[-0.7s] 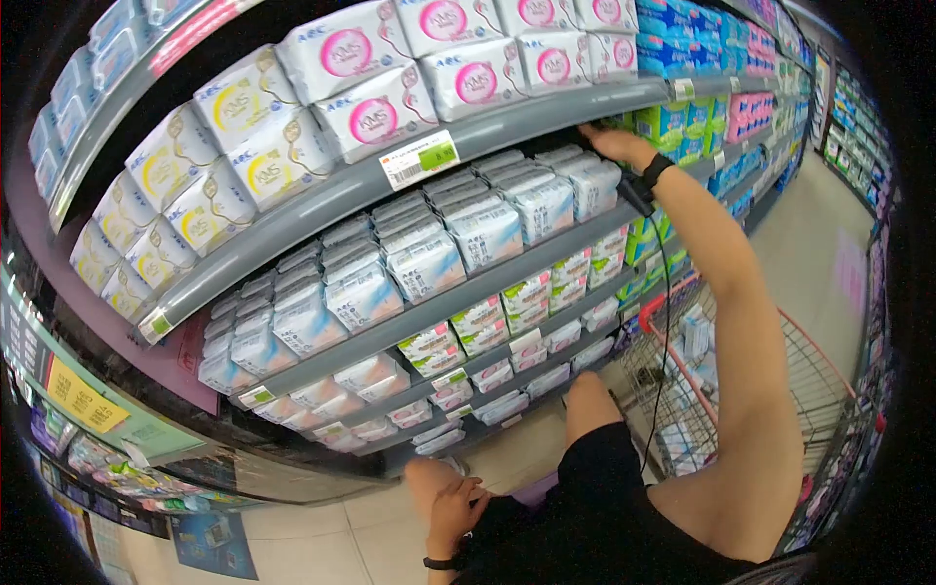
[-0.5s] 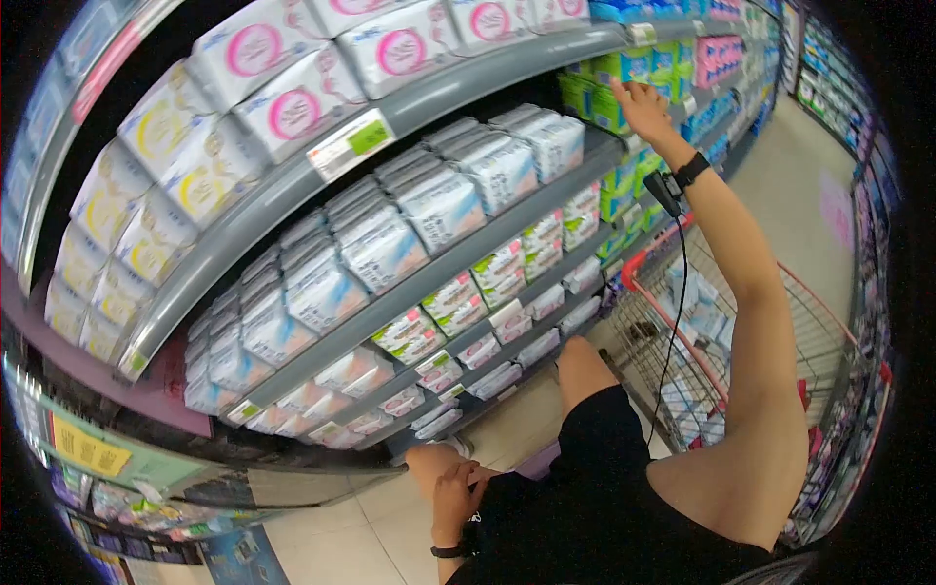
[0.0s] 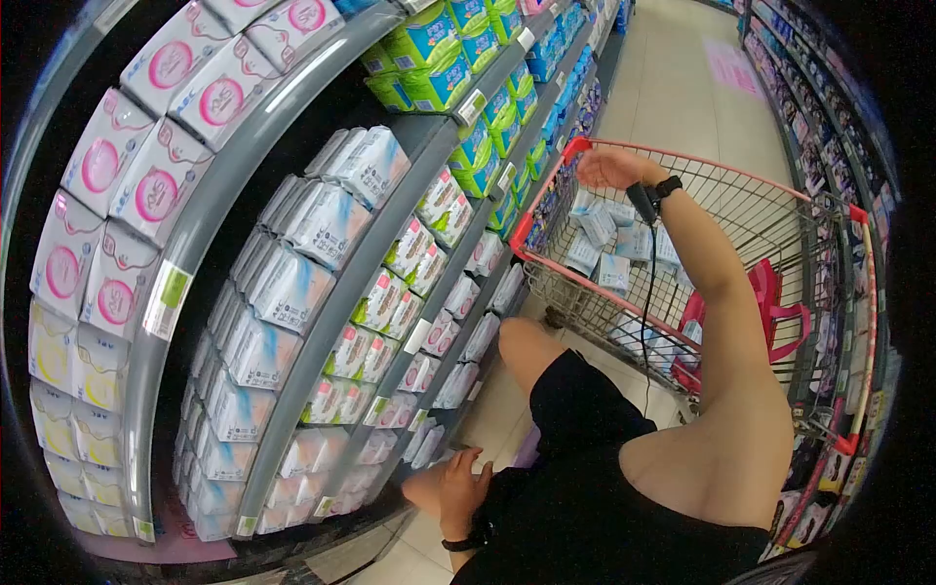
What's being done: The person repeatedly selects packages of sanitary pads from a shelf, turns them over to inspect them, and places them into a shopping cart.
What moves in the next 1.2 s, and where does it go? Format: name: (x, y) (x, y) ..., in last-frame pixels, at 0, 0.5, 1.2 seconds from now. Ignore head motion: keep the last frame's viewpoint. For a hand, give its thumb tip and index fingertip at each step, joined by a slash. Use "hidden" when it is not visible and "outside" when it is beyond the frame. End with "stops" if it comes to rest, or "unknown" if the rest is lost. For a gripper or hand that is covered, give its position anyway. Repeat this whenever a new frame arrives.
white and light blue sanitary pad package: (594, 221) (585, 207) (552, 209)
right hand: (586, 154)/(581, 167) (587, 233)/(599, 199) (549, 178)/(525, 196)

